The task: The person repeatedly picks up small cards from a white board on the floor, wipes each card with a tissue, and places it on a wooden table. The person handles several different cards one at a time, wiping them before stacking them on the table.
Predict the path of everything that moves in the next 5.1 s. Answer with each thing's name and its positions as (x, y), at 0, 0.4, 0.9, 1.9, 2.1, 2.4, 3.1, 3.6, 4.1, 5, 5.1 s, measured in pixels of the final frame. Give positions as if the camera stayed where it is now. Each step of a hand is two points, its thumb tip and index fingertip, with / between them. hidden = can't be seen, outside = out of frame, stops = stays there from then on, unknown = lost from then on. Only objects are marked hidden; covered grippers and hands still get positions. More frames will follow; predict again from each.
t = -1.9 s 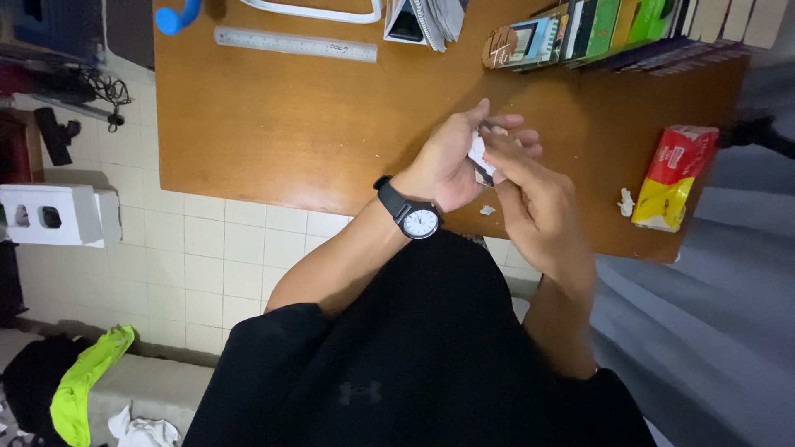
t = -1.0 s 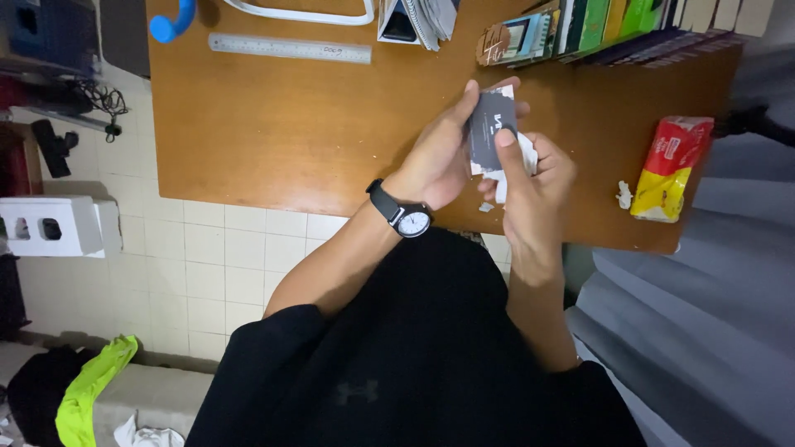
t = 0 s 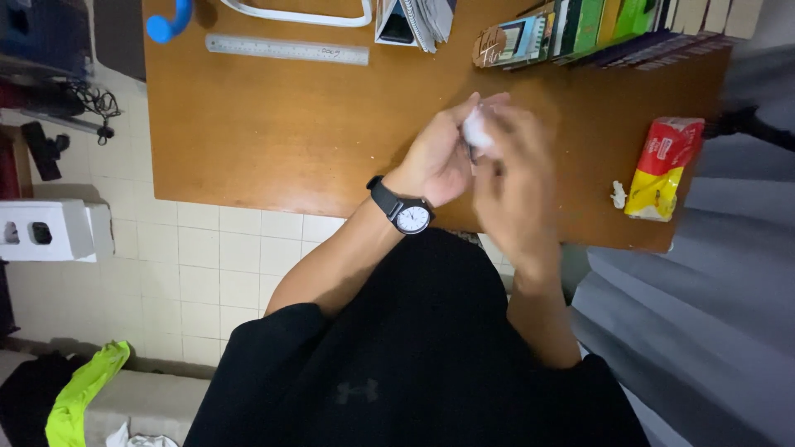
dark gray card with white lettering: (473, 149) (460, 160) (462, 130) (492, 44) (496, 30) (494, 24) (507, 35) hidden hidden hidden hidden
crumpled white tissue: (476, 129) (460, 140) (463, 162) (434, 150) (434, 150) (434, 150) (434, 150) (434, 150) hidden hidden hidden
left hand: (476, 96)/(496, 95) (467, 110)/(495, 115) (459, 104)/(471, 113) (464, 49)/(466, 44) (462, 45)/(466, 42) (479, 18)/(484, 28) (487, 36)/(488, 30) (448, 258)/(452, 251) (403, 422)/(403, 413) outside outside
right hand: (494, 154)/(482, 117) (473, 159)/(470, 107) (464, 140)/(452, 154) (498, 68)/(495, 70) (488, 59)/(487, 61) (486, 56)/(483, 58) (469, 156)/(467, 158) (456, 326)/(453, 319) (431, 440)/(434, 436) (473, 437)/(487, 439) (473, 437)/(485, 437)

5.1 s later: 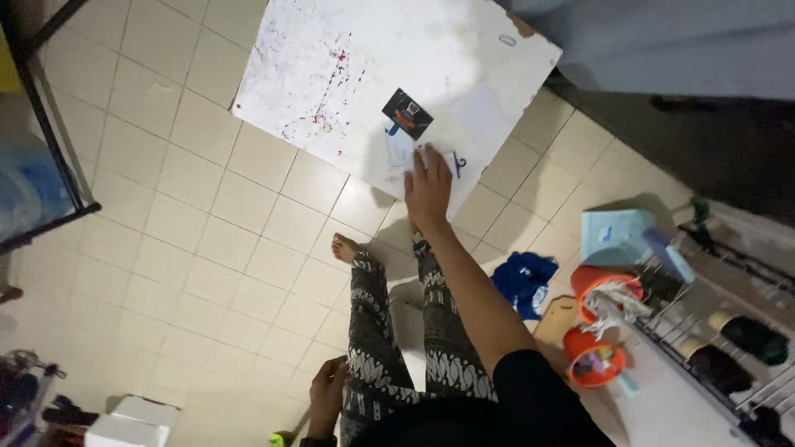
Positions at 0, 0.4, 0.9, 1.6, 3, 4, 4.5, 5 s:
black card with pale pink back: (407, 113) (407, 113) (403, 116) hidden (374, 199) outside outside outside
left hand: (343, 365)/(346, 359) (384, 348)/(387, 344) (365, 249)/(366, 246) (369, 188)/(372, 184) (373, 206)/(368, 200) outside outside outside
right hand: (407, 170)/(416, 149) (397, 156)/(413, 135) (395, 156)/(403, 143) (380, 203)/(368, 184) (389, 202)/(389, 188) outside outside outside

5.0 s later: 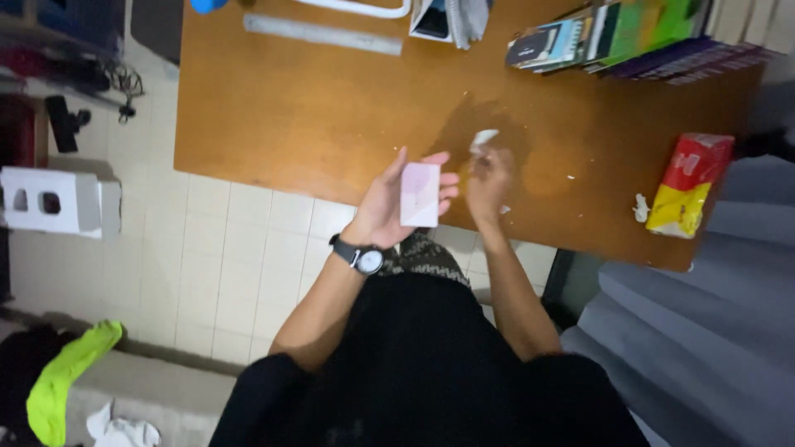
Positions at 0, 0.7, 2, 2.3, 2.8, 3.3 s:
crumpled white tissue: (483, 140) (459, 111) (480, 148) (448, 166) (519, 154) (517, 148)
black card with pale pink back: (420, 195) (443, 154) (480, 108) (447, 93) (490, 99) (531, 33)
left hand: (404, 147)/(448, 157) (464, 81)/(515, 120) (472, 96)/(471, 102) (442, 96)/(437, 97) (479, 107)/(475, 104) (504, 49)/(501, 41)
right hand: (478, 161)/(476, 153) (422, 171)/(437, 134) (483, 134)/(482, 145) (451, 164)/(450, 165) (511, 153)/(517, 150) (538, 42)/(537, 51)

